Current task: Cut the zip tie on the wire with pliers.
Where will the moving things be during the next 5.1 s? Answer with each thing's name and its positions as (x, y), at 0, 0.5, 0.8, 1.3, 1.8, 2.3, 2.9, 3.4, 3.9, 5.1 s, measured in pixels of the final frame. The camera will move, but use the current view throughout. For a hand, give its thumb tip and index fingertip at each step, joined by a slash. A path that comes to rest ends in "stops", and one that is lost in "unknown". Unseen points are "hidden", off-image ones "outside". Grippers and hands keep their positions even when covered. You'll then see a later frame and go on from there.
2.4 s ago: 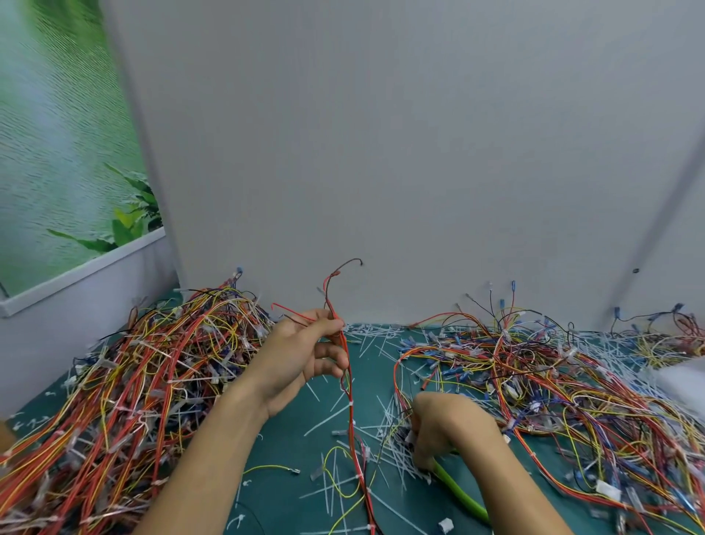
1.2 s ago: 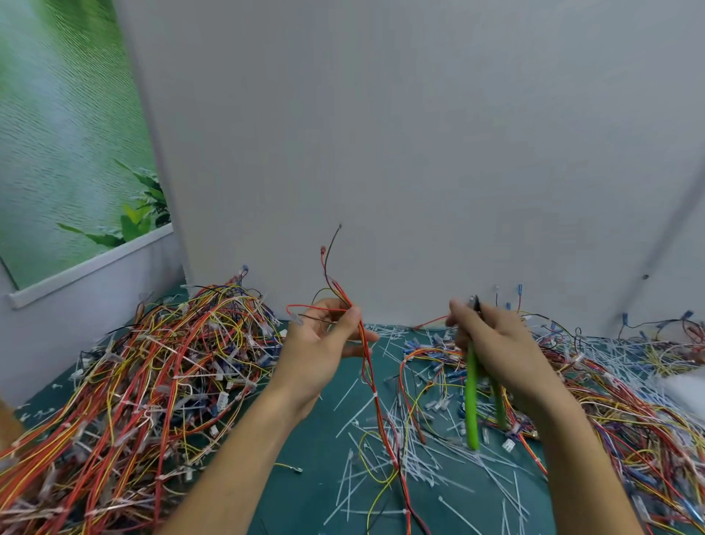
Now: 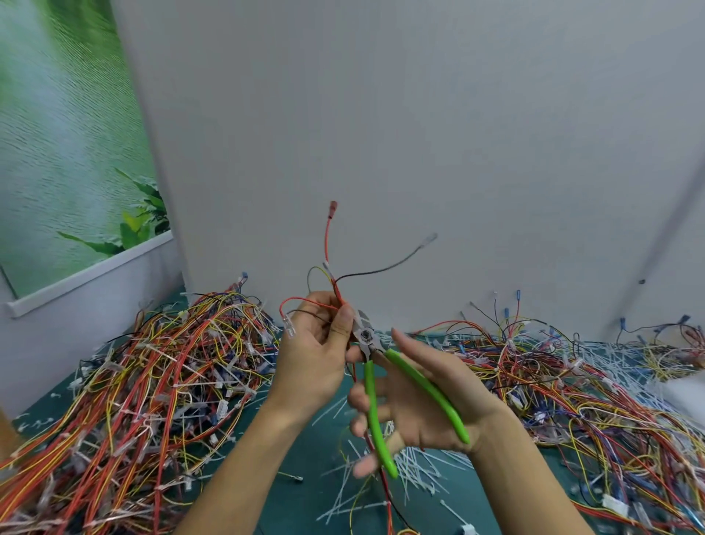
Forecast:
red, yellow and black wire harness: (355, 381) (345, 383) (343, 384) (343, 386) (347, 383) (349, 385) (349, 388) (347, 392) (349, 393) (348, 403)
green-handled cutting pliers: (394, 384) (394, 354) (385, 350) (382, 352) (375, 350) (376, 348) (374, 349) (375, 354) (374, 356) (375, 364)
left hand: (351, 307)/(349, 309) (324, 299)/(324, 300) (321, 298)/(322, 303) (330, 300)/(327, 305) (333, 305)/(336, 301) (339, 305)/(342, 299) (342, 310)/(342, 307) (343, 312)/(343, 310) (351, 312)/(345, 307) (344, 319)/(346, 317)
right hand: (370, 345)/(334, 369) (392, 391)/(371, 359) (386, 381)/(373, 334) (376, 372)/(364, 342) (364, 376)/(352, 358) (365, 366)/(354, 347) (354, 352)/(354, 362) (352, 359)/(351, 359) (355, 356)/(355, 366) (352, 355)/(357, 377)

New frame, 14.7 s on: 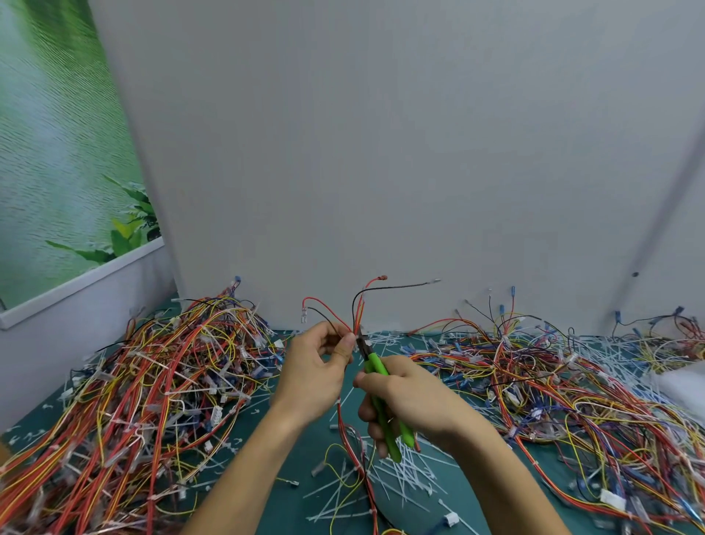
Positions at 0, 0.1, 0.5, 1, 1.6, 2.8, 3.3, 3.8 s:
green-handled cutting pliers: (380, 383) (382, 383) (390, 382) (378, 387) (368, 375) stops
left hand: (351, 336)/(353, 339) (353, 336)/(354, 338) (356, 335)/(357, 342) (353, 336)/(356, 339) (346, 329)/(352, 332) (341, 322)/(347, 324) stops
right hand: (357, 378)/(363, 388) (353, 375)/(358, 387) (359, 379)/(366, 386) (350, 380)/(362, 397) (340, 368)/(350, 380) stops

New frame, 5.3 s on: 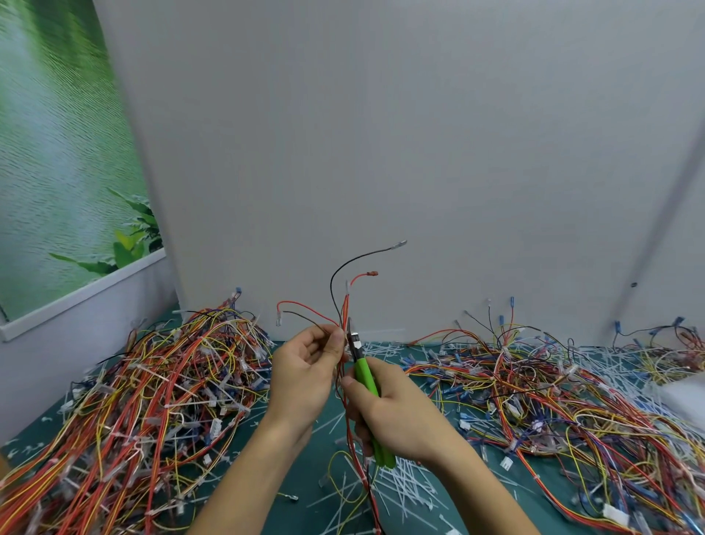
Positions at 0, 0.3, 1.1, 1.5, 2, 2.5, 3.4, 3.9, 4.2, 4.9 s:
red, yellow and black wire harness: (348, 419) (347, 419) (344, 419) (354, 407) (363, 394) (359, 389) (354, 373) (369, 375) (367, 375) (363, 381)
green-handled cutting pliers: (367, 381) (368, 382) (366, 388) (403, 360) (391, 369) (387, 364) (387, 347) (398, 341) (405, 342) (399, 346)
left hand: (338, 334)/(342, 333) (340, 334)/(342, 333) (336, 329)/(340, 328) (341, 331)/(346, 333) (327, 321)/(331, 322) (302, 309)/(309, 308) (354, 341)/(353, 344) (362, 348)/(366, 355) (364, 354)/(365, 354) (361, 355)/(356, 357)
right hand: (344, 378)/(349, 391) (343, 375)/(349, 391) (337, 378)/(347, 400) (377, 351)/(384, 361) (363, 355)/(356, 371) (355, 380)/(356, 365) (354, 371)/(365, 341) (364, 353)/(372, 340) (369, 351)/(379, 339) (362, 361)/(374, 351)

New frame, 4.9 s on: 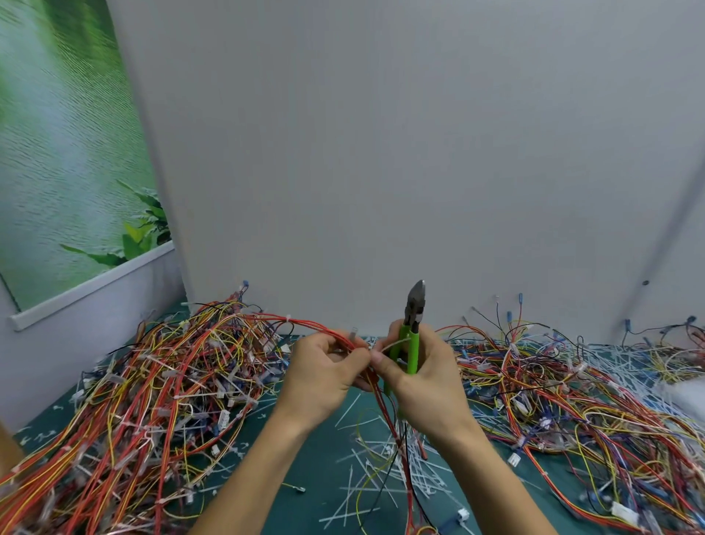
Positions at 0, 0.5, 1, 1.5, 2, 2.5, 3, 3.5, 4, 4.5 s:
red, yellow and black wire harness: (372, 375) (377, 375) (369, 376) (364, 377) (386, 365) (352, 348) (357, 347) (360, 350) stops
green-handled cutting pliers: (409, 341) (424, 337) (418, 339) (420, 338) (449, 333) (403, 376) (391, 369) stops
left hand: (370, 349)/(365, 351) (384, 358)/(381, 334) (379, 355)/(368, 347) (373, 352)/(359, 349) (378, 346)/(384, 334) (343, 319)/(347, 303) (352, 318)/(351, 307) (356, 332)/(351, 321) (362, 333)/(359, 320) (362, 328)/(361, 327)
right hand: (371, 355)/(384, 345) (387, 337)/(397, 326) (379, 341)/(395, 329) (381, 341)/(396, 329) (413, 324)/(422, 316) (383, 387)/(369, 377) (368, 367)/(365, 382) (365, 368)/(371, 389) (362, 368)/(368, 392) (368, 363)/(373, 389)

